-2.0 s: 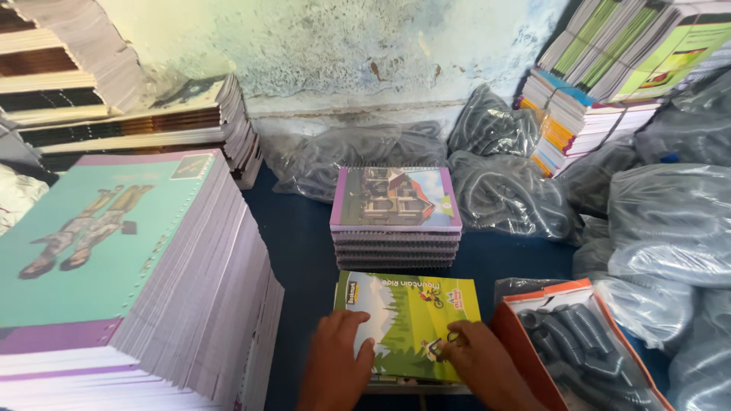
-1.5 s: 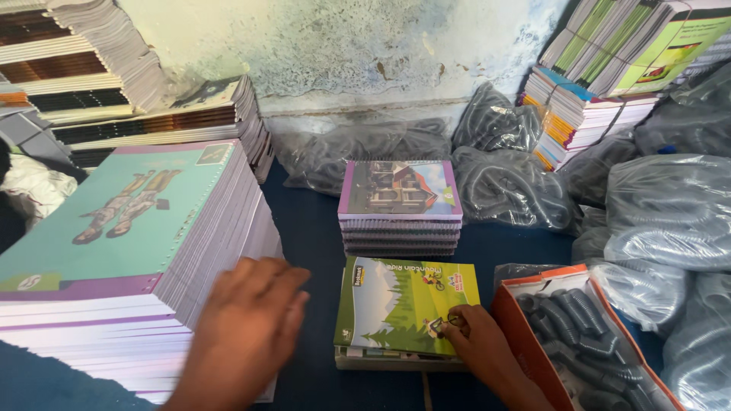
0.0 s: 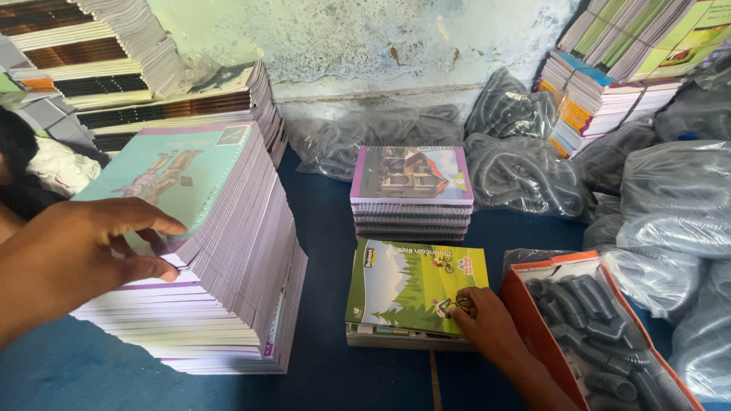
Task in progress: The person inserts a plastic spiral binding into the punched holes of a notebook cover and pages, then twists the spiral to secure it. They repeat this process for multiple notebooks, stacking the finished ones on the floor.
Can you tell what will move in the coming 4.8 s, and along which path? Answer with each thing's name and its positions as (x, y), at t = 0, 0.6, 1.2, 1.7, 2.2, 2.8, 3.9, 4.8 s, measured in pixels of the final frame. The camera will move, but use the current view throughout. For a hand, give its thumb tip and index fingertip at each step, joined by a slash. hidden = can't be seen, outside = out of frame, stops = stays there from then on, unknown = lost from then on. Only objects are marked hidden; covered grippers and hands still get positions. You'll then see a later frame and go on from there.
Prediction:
left hand: (180, 273)/(182, 231) (176, 271)/(180, 232) (185, 281)/(177, 231) (186, 266)/(186, 229) (186, 265)/(188, 225) (165, 264)/(208, 241) (180, 277)/(201, 241) (185, 278)/(201, 244)

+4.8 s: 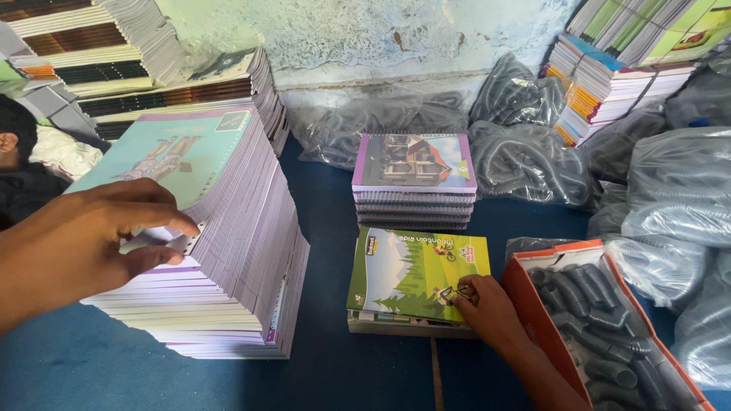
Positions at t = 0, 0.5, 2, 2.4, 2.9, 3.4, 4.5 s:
teal and purple unbound notebook: (160, 164) (162, 164) (162, 160) (142, 162) (138, 162) (147, 171) (144, 166)
left hand: (183, 266)/(199, 232) (177, 258)/(202, 230) (167, 240)/(167, 164) (163, 225)/(121, 151) (167, 232)/(124, 160) (130, 264)/(162, 258) (112, 215)/(113, 208)
right hand: (452, 297)/(461, 286) (454, 298)/(462, 285) (449, 282)/(456, 269) (292, 204)/(287, 201) (195, 164)/(181, 179) (231, 135)/(178, 190) (238, 147)/(213, 184)

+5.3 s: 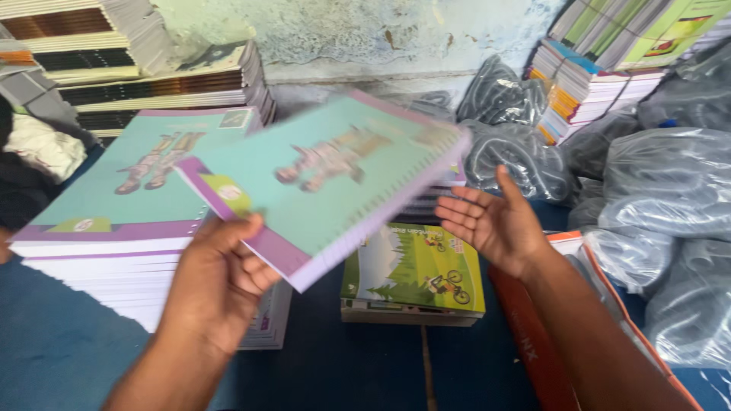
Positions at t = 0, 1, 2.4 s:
teal and purple unbound notebook: (329, 171) (430, 252) (432, 239)
left hand: (248, 224)/(253, 211) (361, 260)/(361, 242) (364, 251)/(359, 241)
right hand: (504, 165)/(450, 191) (499, 253)/(496, 240) (489, 252)/(491, 236)

